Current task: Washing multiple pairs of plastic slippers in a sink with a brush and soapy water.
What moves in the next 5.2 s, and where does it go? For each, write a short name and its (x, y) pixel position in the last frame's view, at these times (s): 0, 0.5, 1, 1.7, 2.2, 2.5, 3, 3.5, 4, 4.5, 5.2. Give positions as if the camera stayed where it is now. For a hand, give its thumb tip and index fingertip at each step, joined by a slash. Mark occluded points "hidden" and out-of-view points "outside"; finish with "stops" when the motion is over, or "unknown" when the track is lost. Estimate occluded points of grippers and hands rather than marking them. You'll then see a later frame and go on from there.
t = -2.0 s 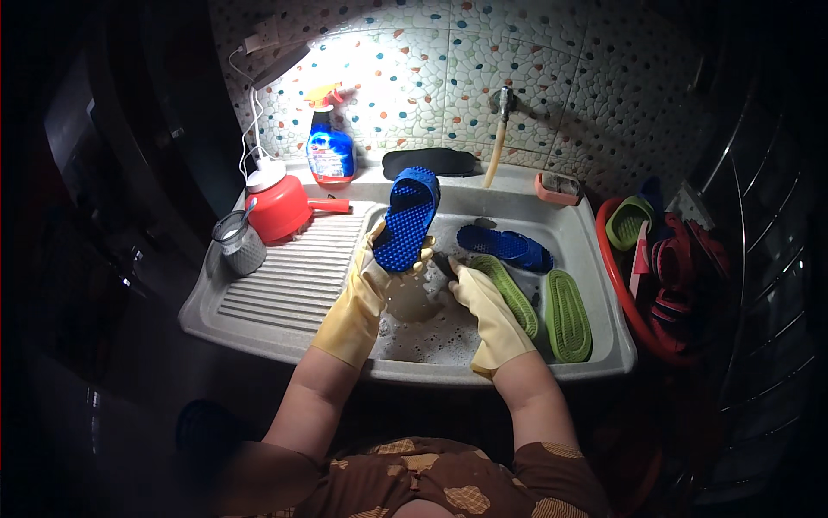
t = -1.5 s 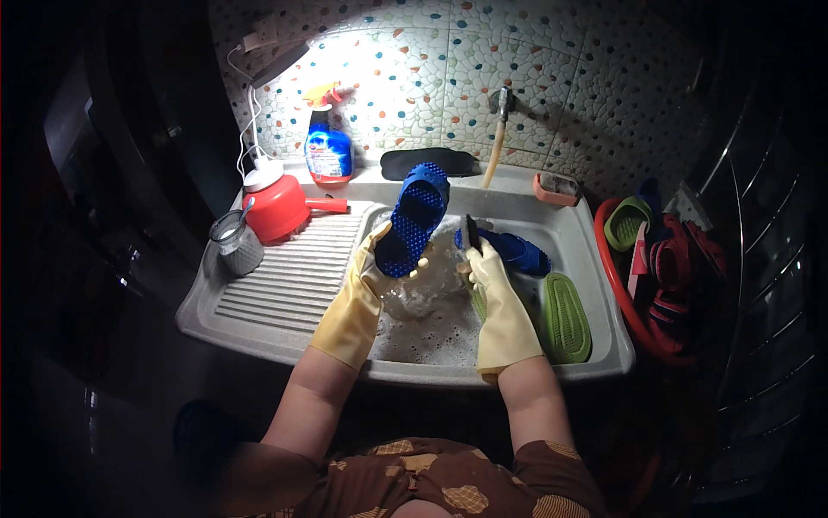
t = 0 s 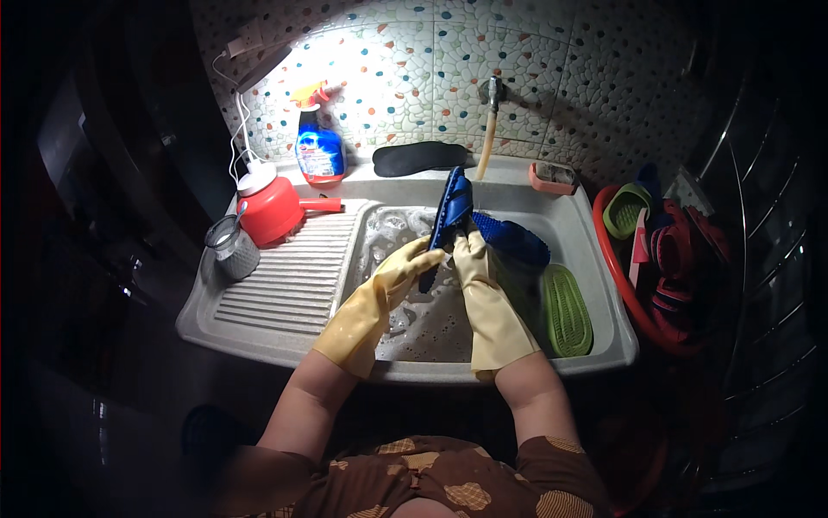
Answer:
blue plastic slipper: (448, 220) (414, 243) (393, 245) (392, 256) (424, 275) (445, 262) (458, 244) (446, 249) (440, 271) (440, 268) (445, 243)
dark scrubbing brush: (462, 229) (427, 239) (398, 238) (400, 259) (479, 207) (505, 208) (535, 211) (548, 221) (546, 218) (540, 214) (512, 212)
left hand: (441, 267)/(444, 250) (403, 221)/(414, 218) (364, 218)/(392, 212) (384, 207)/(417, 209) (418, 239)/(450, 251) (413, 238)/(445, 248) (417, 240)/(421, 251) (395, 237)/(400, 247) (396, 281)/(383, 283) (392, 258)/(388, 262) (386, 236)/(386, 241)
right hand: (460, 231)/(461, 228) (424, 255)/(427, 233) (416, 262)/(414, 240) (421, 270)/(420, 253) (483, 227)/(480, 239) (505, 230)/(500, 238) (518, 218)/(514, 224) (532, 224)/(523, 236) (530, 227)/(524, 236) (516, 223)/(511, 232) (500, 224)/(500, 242)

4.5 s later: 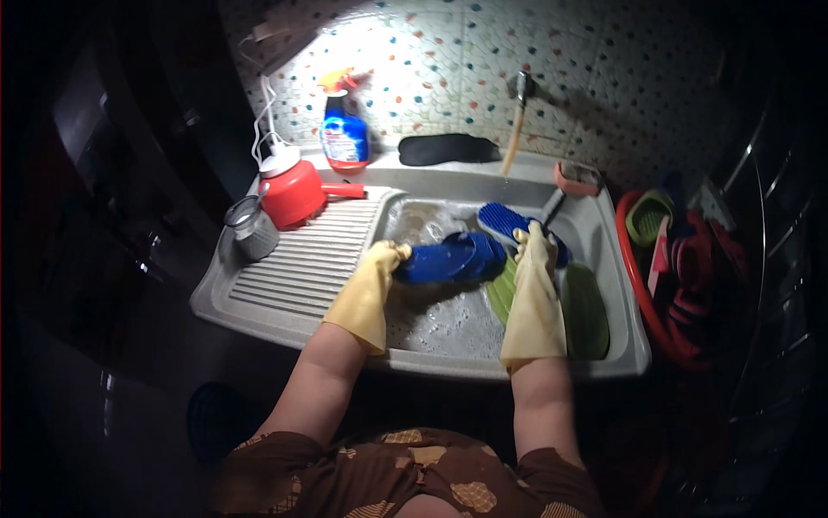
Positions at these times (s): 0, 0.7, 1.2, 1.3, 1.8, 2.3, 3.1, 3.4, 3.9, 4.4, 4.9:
blue plastic slipper: (449, 260) (455, 235) (464, 231) (464, 230) (457, 220) (446, 218) (432, 239) (401, 233) (367, 236) (339, 258) (344, 245)
dark scrubbing brush: (551, 210) (523, 207) (533, 177) (532, 172) (560, 190) (532, 184) (478, 186) (474, 191) (480, 202) (443, 249) (452, 240)
left hand: (401, 248)/(397, 253) (396, 226)/(396, 231) (433, 243)/(434, 234) (432, 245)/(431, 240) (415, 236)/(410, 223) (420, 223)/(409, 225) (411, 229)/(403, 243) (376, 229)/(370, 238) (321, 267)/(317, 272) (307, 243)/(304, 249) (366, 268)/(352, 238)
right hand: (527, 218)/(522, 227) (511, 219)/(511, 237) (512, 206)/(516, 198) (509, 205)/(514, 196) (536, 207)/(530, 207) (520, 203)/(515, 210) (483, 216)/(494, 215) (480, 214)/(481, 227) (481, 223)/(478, 234) (455, 262)/(453, 244) (461, 258)/(465, 241)

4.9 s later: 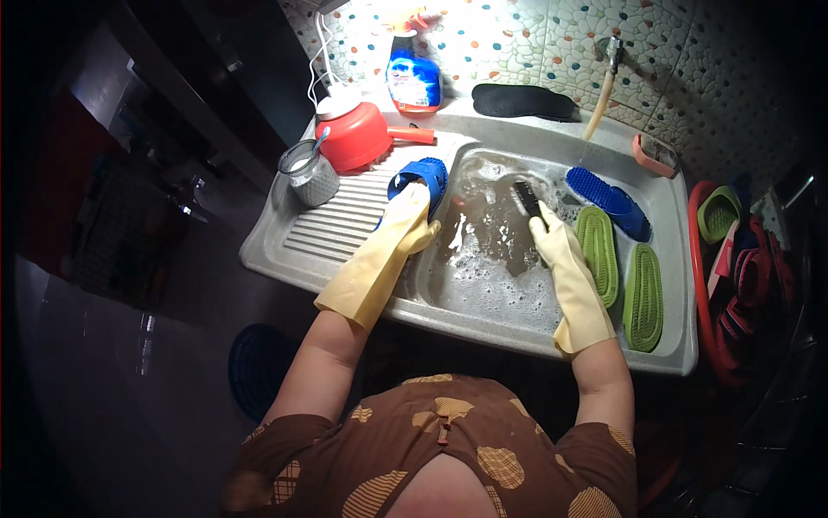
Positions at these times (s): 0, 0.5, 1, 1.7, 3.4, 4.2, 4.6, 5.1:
blue plastic slipper: (414, 194) (421, 189) (415, 189) (417, 189) (402, 219) (409, 213) (411, 202) (453, 207)
dark scrubbing brush: (528, 201) (438, 196) (433, 172) (444, 206) (432, 176) (450, 169) (560, 202) (573, 189)
left hand: (437, 221)/(423, 188) (435, 224)/(428, 194) (442, 222)/(439, 185) (441, 226)/(435, 193) (427, 189)/(429, 195) (423, 208)/(423, 211) (381, 213)/(356, 173) (431, 241)/(425, 197)
right hand: (536, 222)/(540, 204) (448, 227)/(453, 204) (450, 193)/(454, 176) (453, 222)/(459, 199) (446, 181)/(477, 195) (455, 173)/(478, 178) (562, 217)/(564, 205) (575, 212)/(570, 204)

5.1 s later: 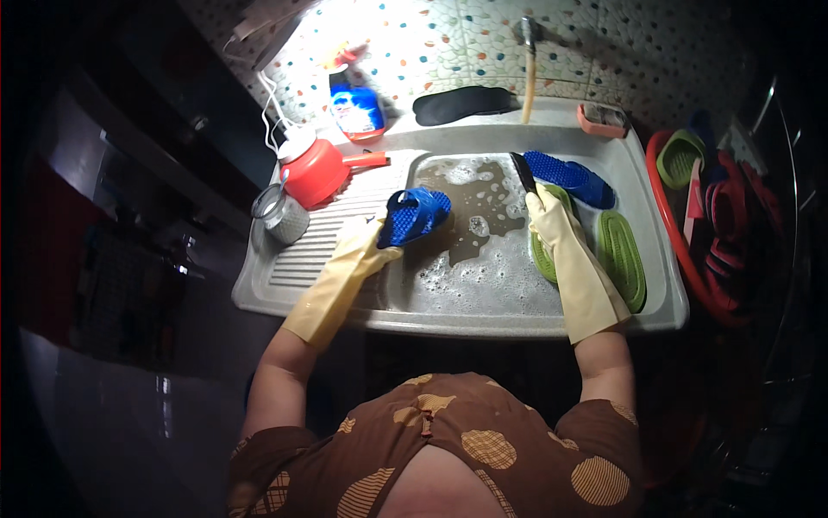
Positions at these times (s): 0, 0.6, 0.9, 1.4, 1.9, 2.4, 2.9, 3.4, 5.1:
blue plastic slipper: (411, 218) (484, 220) (467, 204) (457, 222) (452, 211) (450, 226) (450, 189) (436, 212) (444, 189)
dark scrubbing brush: (523, 174) (527, 174) (519, 172) (515, 189) hidden hidden hidden hidden hidden
blue plastic slipper: (568, 179) (568, 179) (568, 179) (568, 179) (568, 179) (568, 179) (534, 166) (509, 168) (457, 181)
left hand: (397, 254)/(384, 215) (461, 251)/(455, 227) (445, 191)/(476, 207) (448, 216)/(449, 219) (453, 242)/(427, 228) (444, 231)/(445, 243) (439, 228)/(428, 224) (438, 214)/(445, 210) (424, 204)/(426, 192)
right hand: (529, 195)/(524, 189) (535, 195)/(540, 184) (525, 195)/(530, 184) (525, 204)/(535, 196) (580, 192)/(577, 179) (566, 210)/(569, 210) (561, 175)/(560, 173) (560, 210)/(558, 210) (437, 171)/(444, 180)

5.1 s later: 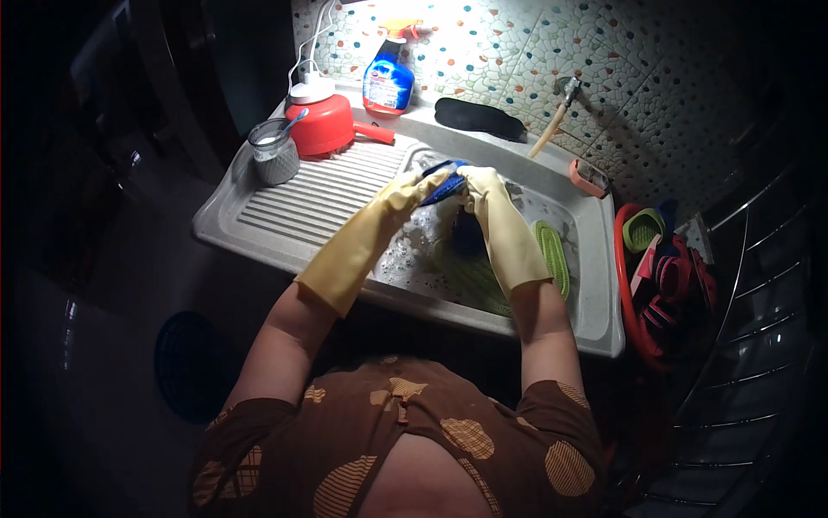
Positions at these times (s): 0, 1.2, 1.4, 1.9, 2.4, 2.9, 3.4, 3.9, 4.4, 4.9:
blue plastic slipper: (441, 184) (393, 179) (385, 179) (399, 174) (380, 185) (392, 184) (389, 181) (389, 182) (397, 187) (397, 188)
dark scrubbing brush: hidden hidden hidden hidden (541, 318) (500, 278) (450, 233) (444, 189) (396, 198) (387, 197)
left hand: (428, 191)/(425, 181) (369, 197)/(368, 193) (370, 194)/(368, 191) (369, 190)/(367, 185) (373, 189)/(372, 183) (369, 191)/(368, 186) (373, 197)/(370, 193) (366, 200)/(375, 192) (383, 203)/(383, 195) (375, 205)/(378, 198)
right hand: (436, 166)/(440, 176) (432, 227)/(452, 234) (421, 269)/(420, 270) (425, 301)/(431, 299) (544, 322)/(542, 319) (510, 319)/(513, 322) (465, 250)/(466, 254) (452, 216)/(459, 191) (406, 228)/(407, 200) (406, 215)/(407, 204)

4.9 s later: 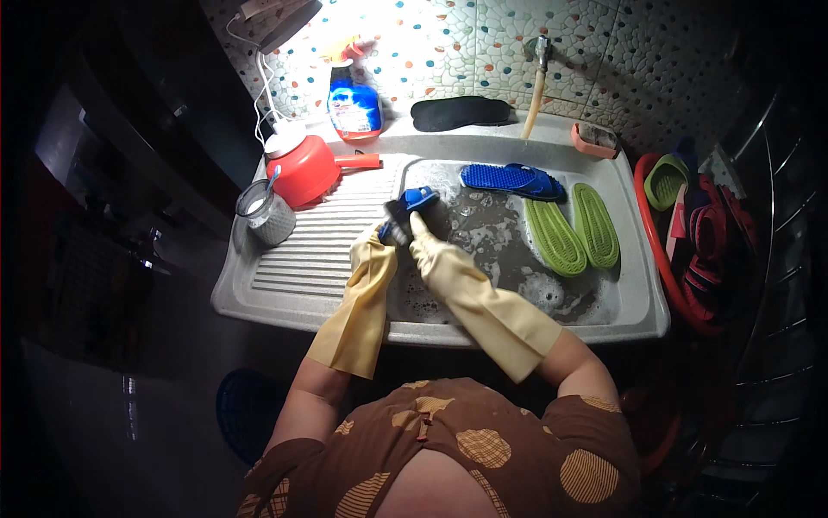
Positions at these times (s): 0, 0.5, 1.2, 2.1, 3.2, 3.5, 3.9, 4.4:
blue plastic slipper: (408, 210) (407, 218) (405, 220) (425, 217) (418, 217) (427, 215) (436, 210) (438, 217)
dark scrubbing brush: (400, 221) (435, 201) (373, 236) hidden (449, 222) (457, 221) (451, 175) (468, 185)
left hand: (389, 233)/(391, 225) (394, 230)/(391, 228) (385, 227)/(387, 231) (422, 257)/(421, 240) (430, 239)/(427, 229) (441, 245)/(437, 218) (431, 255)/(437, 218) (446, 250)/(450, 224)
right hand: (421, 237)/(422, 223) (447, 202)/(442, 216) (404, 237)/(412, 253) (463, 232)/(469, 231) (455, 241)/(463, 227) (468, 232)/(470, 217) (453, 181)/(456, 200) (469, 191)/(484, 186)

